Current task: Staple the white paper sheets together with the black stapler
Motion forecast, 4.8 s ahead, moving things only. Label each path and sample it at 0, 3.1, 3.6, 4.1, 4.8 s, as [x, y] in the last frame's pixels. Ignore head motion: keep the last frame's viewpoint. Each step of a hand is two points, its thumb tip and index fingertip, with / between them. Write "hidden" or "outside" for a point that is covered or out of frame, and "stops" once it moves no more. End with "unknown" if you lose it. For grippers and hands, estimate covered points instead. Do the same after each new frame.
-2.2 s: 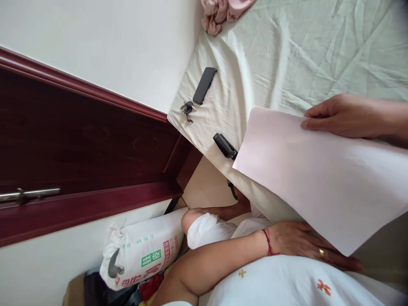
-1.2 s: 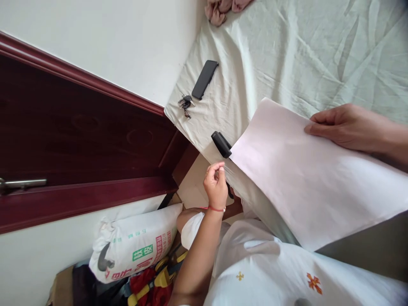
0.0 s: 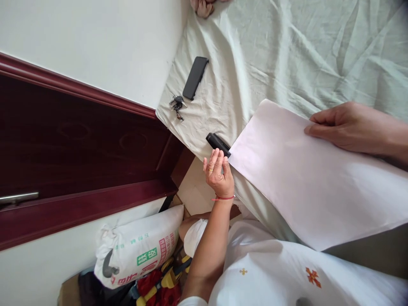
stack of white paper sheets: [312, 172] hidden [308, 169] [305, 175] [305, 161]

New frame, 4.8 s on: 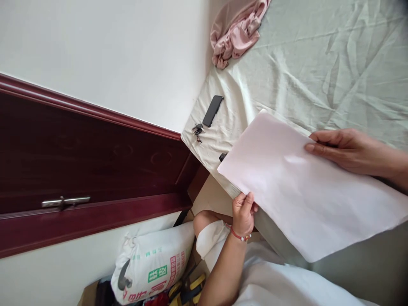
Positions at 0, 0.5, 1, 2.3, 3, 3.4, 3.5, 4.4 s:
stack of white paper sheets: [305, 183] [301, 186] [299, 191] [298, 190] [300, 194] [298, 193] [297, 193] [297, 202]
left hand: [250, 191]/[253, 198] [246, 191]/[246, 186] [241, 188]/[243, 183] [236, 189]/[240, 184] [235, 189]/[243, 183] [244, 189]/[244, 182] [244, 189]/[244, 182] [246, 190]/[249, 186]
right hand: [305, 152]/[317, 157] [299, 155]/[299, 157] [299, 154]/[319, 155] [301, 154]/[304, 158] [304, 156]/[308, 156] [299, 153]/[303, 146] [299, 152]/[306, 148] [299, 164]/[307, 165]

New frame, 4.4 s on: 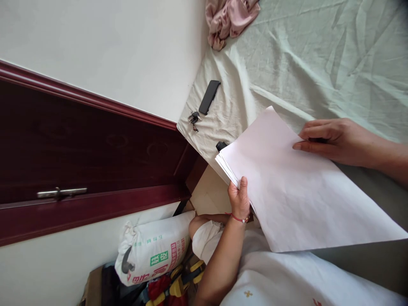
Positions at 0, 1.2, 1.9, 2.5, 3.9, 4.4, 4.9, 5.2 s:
stack of white paper sheets: [293, 187] [250, 162] [214, 110] [284, 134] [290, 145] [278, 132] [265, 142] [262, 168]
left hand: [243, 177]/[245, 174] [215, 176]/[213, 169] [193, 158]/[186, 146] [219, 180]/[213, 174] unknown
right hand: [297, 148]/[305, 150] [296, 153]/[286, 124] [312, 145]/[280, 135] [314, 129]/[312, 124] [306, 152]/[296, 142] [299, 149]/[309, 148] [305, 131]/[295, 127] [304, 128]/[301, 112]

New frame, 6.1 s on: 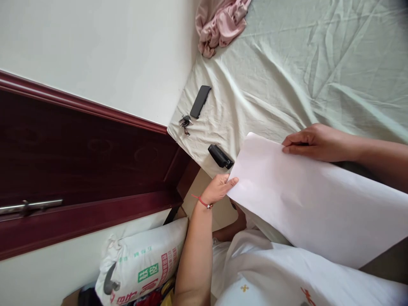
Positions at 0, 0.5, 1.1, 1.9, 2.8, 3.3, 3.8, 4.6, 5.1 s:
stack of white paper sheets: [312, 196] [301, 185] [301, 182] [300, 180] [296, 175] [287, 157] [286, 180] [259, 180] [259, 178]
left hand: [241, 181]/[237, 188] [233, 170]/[227, 172] [230, 165]/[218, 166] [220, 172]/[220, 160] [226, 176]/[220, 160] [223, 175]/[221, 172] unknown
right hand: [284, 152]/[284, 156] [284, 148]/[283, 149] [288, 141]/[288, 143] [289, 138]/[288, 142] [291, 135]/[290, 138] [296, 119]/[298, 121] [284, 138]/[287, 138] unknown

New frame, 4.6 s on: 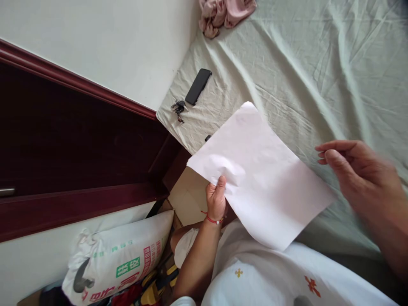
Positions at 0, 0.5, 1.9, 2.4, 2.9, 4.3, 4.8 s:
stack of white paper sheets: [260, 174] [261, 172] [278, 177] [280, 174] [279, 176] [281, 178] [281, 180]
left hand: [222, 176]/[227, 173] [225, 170]/[229, 166] [230, 172]/[228, 173] [229, 172]/[230, 170] [237, 174]/[231, 180] [228, 173]/[227, 168] [229, 173]/[230, 167]

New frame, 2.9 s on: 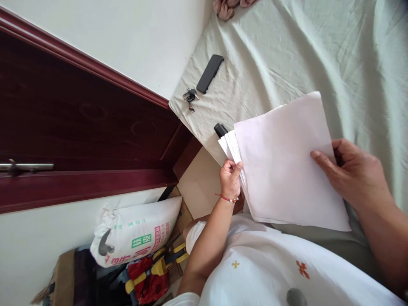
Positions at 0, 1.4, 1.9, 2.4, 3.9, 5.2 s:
left hand: [242, 162]/[236, 169] [233, 160]/[233, 156] [235, 160]/[236, 155] [241, 162]/[239, 155] [241, 163]/[240, 156] [246, 165]/[244, 159]
right hand: [312, 154]/[322, 158] [317, 155]/[338, 167] unknown

